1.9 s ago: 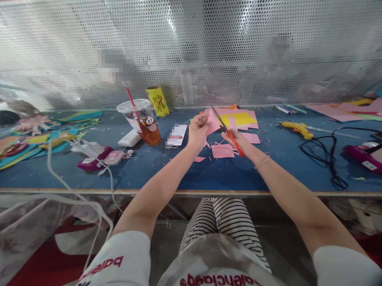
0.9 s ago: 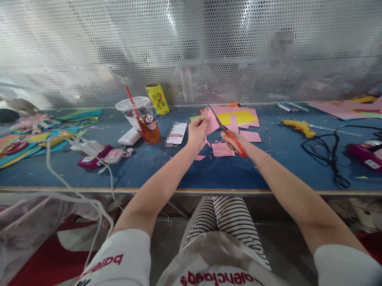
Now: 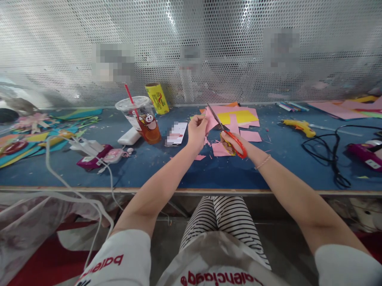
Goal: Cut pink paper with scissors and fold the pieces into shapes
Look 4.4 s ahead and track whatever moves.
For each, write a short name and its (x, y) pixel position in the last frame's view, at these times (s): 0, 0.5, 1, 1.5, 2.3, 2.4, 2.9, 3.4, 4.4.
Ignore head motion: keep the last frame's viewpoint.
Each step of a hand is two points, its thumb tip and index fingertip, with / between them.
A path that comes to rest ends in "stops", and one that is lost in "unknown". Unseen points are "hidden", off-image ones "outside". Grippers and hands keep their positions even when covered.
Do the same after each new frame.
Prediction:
red and yellow scissors: (226, 131) (226, 131) (225, 131) (226, 131) (226, 130) (226, 130) (227, 131) (226, 130) (232, 145)
small pink paper square: (211, 120) (212, 121) (212, 121) (212, 120) (213, 121) (213, 121) (214, 122) (213, 123) (216, 128)
left hand: (208, 117)/(207, 121) (211, 118)/(208, 123) (210, 118)/(207, 123) (212, 119)/(208, 124) (213, 118)/(208, 124) (213, 118)/(208, 124) (217, 120)/(211, 126) (216, 121)/(211, 126) (217, 124)/(215, 123)
right hand: (218, 131)/(223, 141) (219, 132)/(222, 142) (217, 134)/(223, 143) (219, 131)/(224, 142) (220, 132)/(225, 143) (220, 131)/(225, 143) (224, 127)/(226, 142) (222, 128)/(227, 142) (225, 132)/(224, 130)

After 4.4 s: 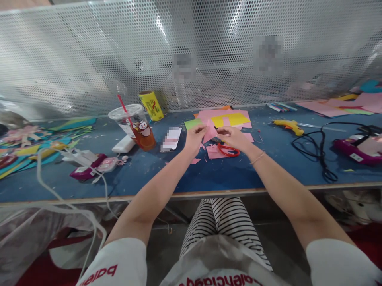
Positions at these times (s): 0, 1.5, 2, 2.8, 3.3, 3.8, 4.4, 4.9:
small pink paper square: (209, 132) (216, 135) (217, 135) (221, 127) (219, 132) (214, 128) (215, 129) (218, 133)
left hand: (209, 128)/(208, 127) (180, 140)/(166, 132) (180, 140)/(169, 135) (222, 141)/(218, 122) (223, 137)/(223, 129) (215, 128)/(213, 130) (214, 131)/(214, 130) (211, 136)/(215, 131)
right hand: (217, 135)/(216, 133) (222, 136)/(221, 136) (221, 136)/(220, 136) (219, 133)/(221, 134) (220, 132)/(226, 135) (220, 130)/(227, 130) (222, 133)/(222, 130) (225, 134)/(222, 129)

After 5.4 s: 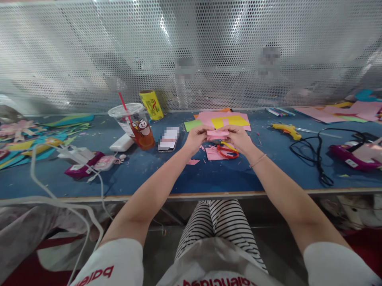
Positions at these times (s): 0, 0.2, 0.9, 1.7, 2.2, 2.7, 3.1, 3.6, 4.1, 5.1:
right hand: (223, 136)/(219, 131) (226, 134)/(222, 132) (220, 135)/(222, 128) (219, 136)/(221, 128) (219, 135)/(218, 133) (219, 137)/(218, 139) (220, 136)/(219, 137) (229, 127)/(231, 130) (218, 134)/(219, 135) (220, 134)/(222, 129)

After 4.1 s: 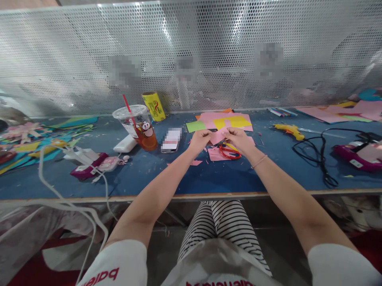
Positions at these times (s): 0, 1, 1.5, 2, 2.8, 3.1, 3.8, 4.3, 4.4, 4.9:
left hand: (216, 134)/(215, 138) (219, 140)/(220, 133) (222, 144)/(222, 140) (218, 140)/(221, 134) (212, 134)/(214, 130) (213, 134)/(212, 132) (218, 137)/(218, 133) (214, 137)/(217, 134) (212, 135)/(217, 134) (217, 138)/(216, 131)

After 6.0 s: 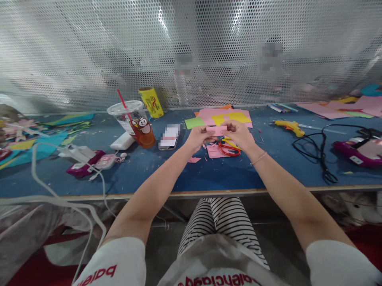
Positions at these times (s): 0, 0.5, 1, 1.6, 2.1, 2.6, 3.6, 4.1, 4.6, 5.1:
red and yellow scissors: (225, 146) (225, 146) (225, 146) (225, 146) (225, 146) (225, 146) (222, 143) (225, 127) (220, 132) (218, 132)
small pink paper square: (217, 131) (218, 132) (217, 134) (218, 137) (218, 136) (222, 132) (208, 121) (206, 117) (202, 114) (203, 118)
left hand: (216, 133)/(214, 131) (221, 134)/(218, 134) (219, 136)/(219, 136) (217, 133)/(214, 140) (217, 132)/(215, 137) (216, 136)/(218, 137) (208, 128)/(209, 124) (205, 125)/(204, 119) (205, 124)/(203, 122) (208, 122)/(207, 121)
right hand: (221, 132)/(221, 126) (220, 132)/(219, 130) (221, 132)/(220, 134) (220, 133)/(218, 134) (223, 131)/(223, 132) (228, 128)/(224, 124) (224, 149)/(230, 148) (218, 132)/(223, 136) (215, 136)/(219, 137) (212, 136)/(216, 140)

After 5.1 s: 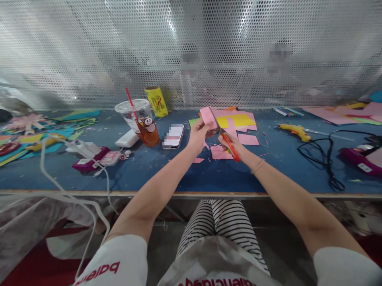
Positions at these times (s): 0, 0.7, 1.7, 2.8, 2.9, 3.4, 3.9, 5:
red and yellow scissors: (224, 133) hidden (224, 134) (224, 134) (224, 134) (226, 133) hidden (233, 149)
small pink paper square: (208, 118) (209, 120) (208, 120) (210, 120) (210, 120) (212, 122) (212, 122) (222, 132)
left hand: (213, 123)/(213, 122) (213, 123)/(209, 128) (213, 124)/(210, 126) (216, 125)/(211, 129) (216, 126)/(211, 130) (218, 128)/(214, 131) (218, 127)/(214, 131) (218, 133)/(216, 135)

